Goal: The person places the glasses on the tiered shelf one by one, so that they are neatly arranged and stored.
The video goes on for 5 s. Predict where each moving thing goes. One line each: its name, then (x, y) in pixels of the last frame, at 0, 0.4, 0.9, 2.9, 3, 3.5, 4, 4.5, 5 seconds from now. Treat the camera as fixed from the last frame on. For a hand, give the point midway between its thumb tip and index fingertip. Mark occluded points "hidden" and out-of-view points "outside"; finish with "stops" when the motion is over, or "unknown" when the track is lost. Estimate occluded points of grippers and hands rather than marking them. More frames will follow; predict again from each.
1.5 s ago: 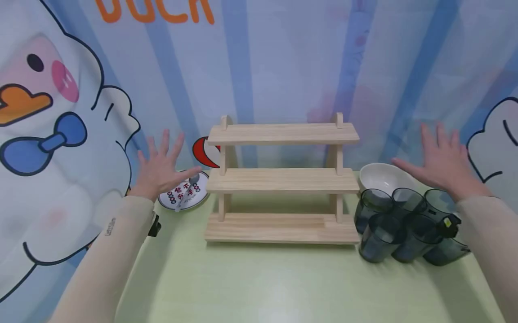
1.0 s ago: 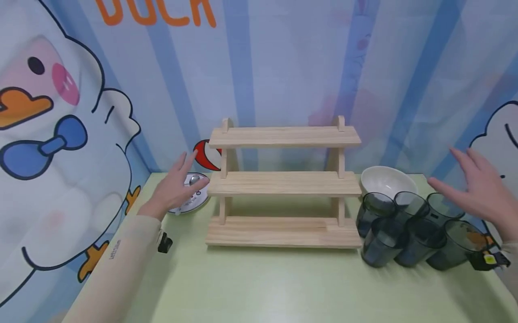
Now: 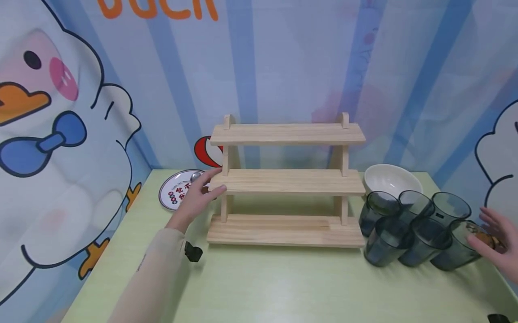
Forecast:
smoky blue glass tumbler: (461, 247) (461, 247) (463, 245) (461, 198) (457, 192) (397, 168) (352, 145) (313, 124) (291, 114)
right hand: (460, 214) (452, 223) (444, 230) (451, 181) (437, 176) (383, 160) (341, 137) (305, 116) (284, 106)

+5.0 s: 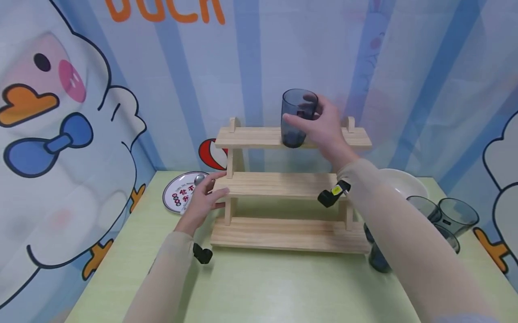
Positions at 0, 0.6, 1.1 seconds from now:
smoky blue glass tumbler: (298, 118) (284, 115) (278, 113)
right hand: (290, 110) (281, 106) (277, 104)

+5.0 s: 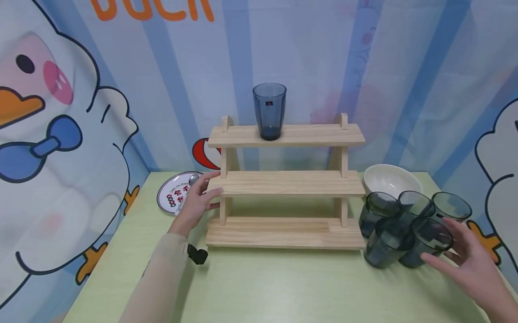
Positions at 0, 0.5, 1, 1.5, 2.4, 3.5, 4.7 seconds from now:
smoky blue glass tumbler: (426, 243) (426, 243) (426, 244) (433, 249) (467, 220) (377, 144) (321, 114)
right hand: (417, 225) (409, 227) (408, 226) (416, 231) (452, 204) (367, 132) (314, 101)

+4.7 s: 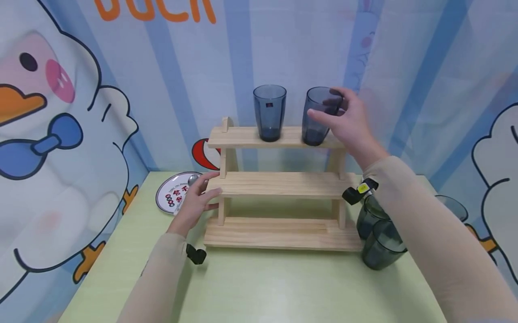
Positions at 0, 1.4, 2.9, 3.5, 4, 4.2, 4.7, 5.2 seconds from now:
right hand: (314, 104) (308, 100) (382, 152) (392, 188) (387, 216) (385, 225) (383, 228) (377, 233)

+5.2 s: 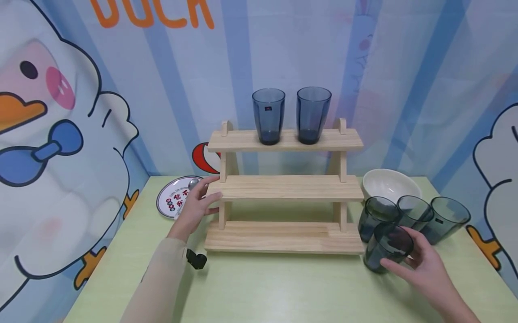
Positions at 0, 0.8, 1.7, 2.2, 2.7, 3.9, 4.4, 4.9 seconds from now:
smoky gray glass tumbler: (388, 249) (388, 249) (396, 254) (394, 248) (379, 231) (322, 190) (298, 174) (282, 169)
right hand: (378, 235) (375, 234) (382, 236) (380, 228) (365, 217) (314, 178) (292, 163) (277, 159)

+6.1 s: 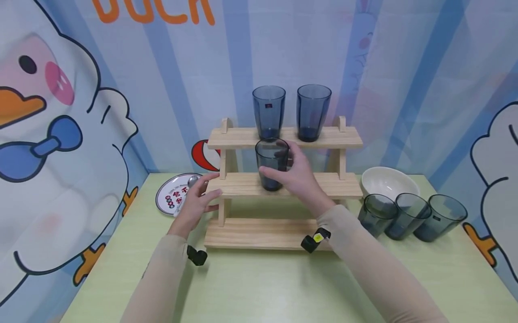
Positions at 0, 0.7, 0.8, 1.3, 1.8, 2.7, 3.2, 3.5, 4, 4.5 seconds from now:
right hand: (268, 154) (272, 159) (275, 160) (294, 168) (320, 176) (385, 183) (423, 185) (433, 190) (437, 196) (424, 202)

